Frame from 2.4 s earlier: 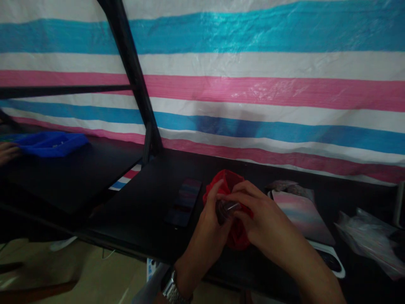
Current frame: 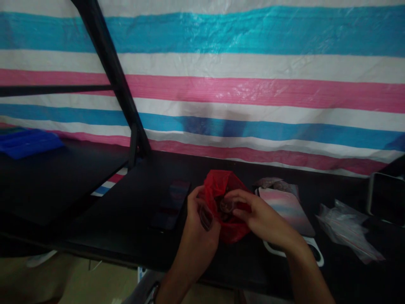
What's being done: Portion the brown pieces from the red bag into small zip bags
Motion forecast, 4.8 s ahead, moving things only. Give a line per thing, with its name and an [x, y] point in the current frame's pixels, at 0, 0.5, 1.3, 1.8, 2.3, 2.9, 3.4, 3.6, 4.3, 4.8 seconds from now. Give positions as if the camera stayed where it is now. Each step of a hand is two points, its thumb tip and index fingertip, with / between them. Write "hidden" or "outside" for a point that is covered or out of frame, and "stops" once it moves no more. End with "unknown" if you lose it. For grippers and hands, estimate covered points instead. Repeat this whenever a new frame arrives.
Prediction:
small clear zip bag: [205, 217] [205, 215] [193, 209] [218, 204] [281, 202] [291, 209] [290, 211] [290, 211] [283, 205] [231, 209]
small clear scoop cup: [227, 206] [215, 206] [223, 201] [226, 201] [229, 201] [229, 201] [229, 201] [229, 201] [229, 201] hidden
left hand: [216, 214]/[204, 188] [219, 210]/[204, 186] [204, 206]/[187, 180] [212, 199]/[196, 187] [230, 204]/[218, 192] [231, 210]/[231, 204] [228, 214]/[227, 211] [227, 215]/[228, 211] [215, 200]/[205, 187] [203, 193]/[200, 197]
right hand: [234, 212]/[221, 201] [223, 207]/[200, 204] [217, 208]/[212, 199] [232, 193]/[224, 194] [289, 186]/[287, 188] [306, 188]/[296, 189] [323, 182]/[307, 183] [314, 185]/[301, 187] [284, 205]/[283, 194] [238, 208]/[221, 201]

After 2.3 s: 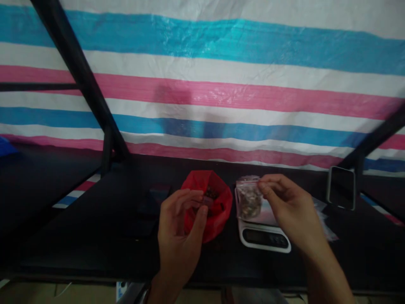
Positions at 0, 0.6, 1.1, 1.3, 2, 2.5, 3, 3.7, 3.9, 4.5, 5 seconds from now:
red plastic bag: [206, 205] [206, 205] [206, 205] [206, 205] [204, 204] [201, 208] [199, 210] [203, 206] stops
small clear zip bag: [249, 198] [264, 204] [263, 206] [263, 206] [257, 201] [207, 209] [205, 204] [214, 203] [213, 204] [216, 194] [214, 199]
left hand: [202, 204]/[189, 194] [204, 210]/[203, 204] [202, 215]/[201, 212] [201, 216]/[202, 211] [192, 202]/[183, 190] [180, 196]/[177, 200] [172, 198]/[172, 203] [180, 202]/[177, 196] [180, 201]/[181, 196] [207, 205]/[205, 201] [202, 198]/[208, 191]
right hand: [255, 183]/[256, 185] [276, 184]/[269, 186] [288, 178]/[278, 180] [281, 181]/[273, 183] [257, 201]/[257, 191] [215, 207]/[198, 203] [212, 207]/[198, 195] [218, 205]/[210, 192] [218, 206]/[206, 194] [218, 196]/[219, 180] [224, 190]/[221, 189]

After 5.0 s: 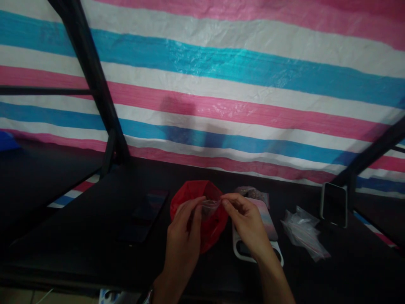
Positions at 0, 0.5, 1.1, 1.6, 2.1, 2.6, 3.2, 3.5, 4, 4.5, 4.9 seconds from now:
red plastic bag: [199, 213] [199, 213] [199, 213] [199, 213] [199, 213] [204, 215] [206, 209] [205, 209] [206, 209] [206, 210] [199, 213]
small clear zip bag: [211, 209] [210, 208] [211, 211] [209, 212] [262, 204] [257, 216] [257, 216] [257, 216] [259, 214] [238, 198] [205, 209]
left hand: [199, 206]/[206, 200] [200, 203]/[205, 198] [202, 205]/[204, 201] [204, 203]/[206, 204] [191, 203]/[195, 206] [184, 207]/[184, 195] [178, 215]/[183, 204] [181, 210]/[187, 204] [181, 210]/[187, 209] [181, 211]/[187, 201] [174, 206]/[177, 198]
right hand: [221, 200]/[218, 199] [215, 200]/[213, 198] [218, 198]/[216, 202] [213, 203]/[212, 202] [265, 198]/[264, 202] [236, 215]/[234, 202] [239, 202]/[230, 198] [289, 198]/[283, 189] [258, 205]/[260, 202] [236, 202]/[232, 192] [206, 213]/[198, 205]

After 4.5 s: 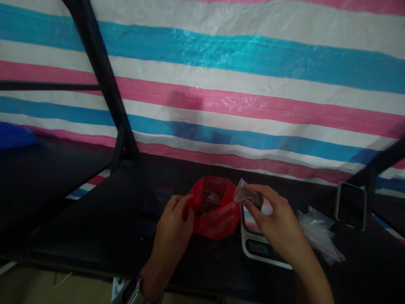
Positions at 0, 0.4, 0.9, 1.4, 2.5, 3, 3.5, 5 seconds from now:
red plastic bag: [213, 207] [205, 209] [204, 211] [205, 211] [211, 208] stops
small clear zip bag: [248, 196] [212, 206] [215, 203] [216, 204] [219, 198] [268, 203] [269, 212] [269, 208]
left hand: [189, 207]/[194, 197] [182, 201]/[185, 194] [178, 203]/[183, 195] [178, 203]/[184, 196] [179, 203]/[177, 191] [207, 216]/[215, 212] [210, 221]/[221, 222] [196, 210]/[197, 201]
right hand: [245, 199]/[241, 189] [213, 210]/[205, 201] [215, 206]/[208, 194] [217, 206]/[209, 193] [219, 196]/[221, 184] [267, 195]/[268, 187] [290, 194]/[287, 186] [266, 207]/[264, 200]

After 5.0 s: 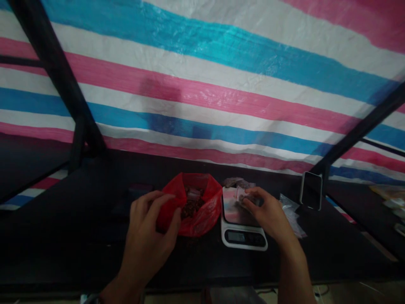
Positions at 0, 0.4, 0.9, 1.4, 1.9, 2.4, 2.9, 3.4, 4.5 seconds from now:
small clear zip bag: [246, 199] [199, 189] [156, 204] [155, 203] [163, 204] [175, 204] [176, 203] [163, 201] [233, 198]
left hand: [173, 208]/[174, 199] [180, 206]/[179, 195] [166, 195]/[165, 187] [161, 194]/[162, 188] [173, 201]/[170, 186] [181, 203]/[181, 190] [183, 202]/[181, 187] [171, 198]/[173, 184] [179, 192]/[184, 193]
right hand: [244, 198]/[243, 192] [202, 191]/[201, 185] [192, 195]/[188, 190] [191, 202]/[176, 195] [197, 191]/[194, 179] [197, 201]/[178, 195] [194, 199]/[180, 192] [192, 190]/[189, 180] [240, 181]/[240, 184]

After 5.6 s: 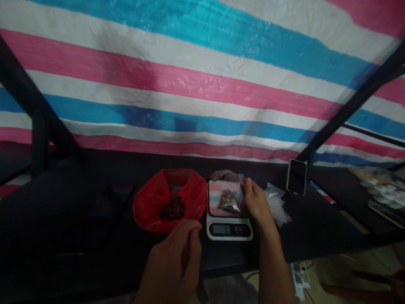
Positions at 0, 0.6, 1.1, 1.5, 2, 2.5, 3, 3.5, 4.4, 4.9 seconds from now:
small clear zip bag: [230, 201] [230, 201] [230, 201] [230, 201] [230, 201] [230, 201] [230, 201] [235, 210] [62, 233] [100, 223]
white digital scale: [229, 210] [236, 222] stops
left hand: [191, 228]/[198, 227] [209, 224]/[215, 220] [200, 220]/[205, 218] [196, 221]/[201, 220] [195, 220]/[202, 220] [191, 219]/[197, 218] [205, 232]/[215, 230] [203, 232]/[218, 233] [147, 215]/[148, 220] [147, 219]/[147, 218]
right hand: [245, 176]/[237, 182] [249, 179]/[240, 185] [250, 178]/[241, 185] [250, 178]/[243, 184] [249, 179]/[242, 184] [230, 163]/[224, 178] [242, 184]/[238, 186] [235, 190]/[232, 192] [178, 192]/[169, 185] [181, 206]/[161, 201]

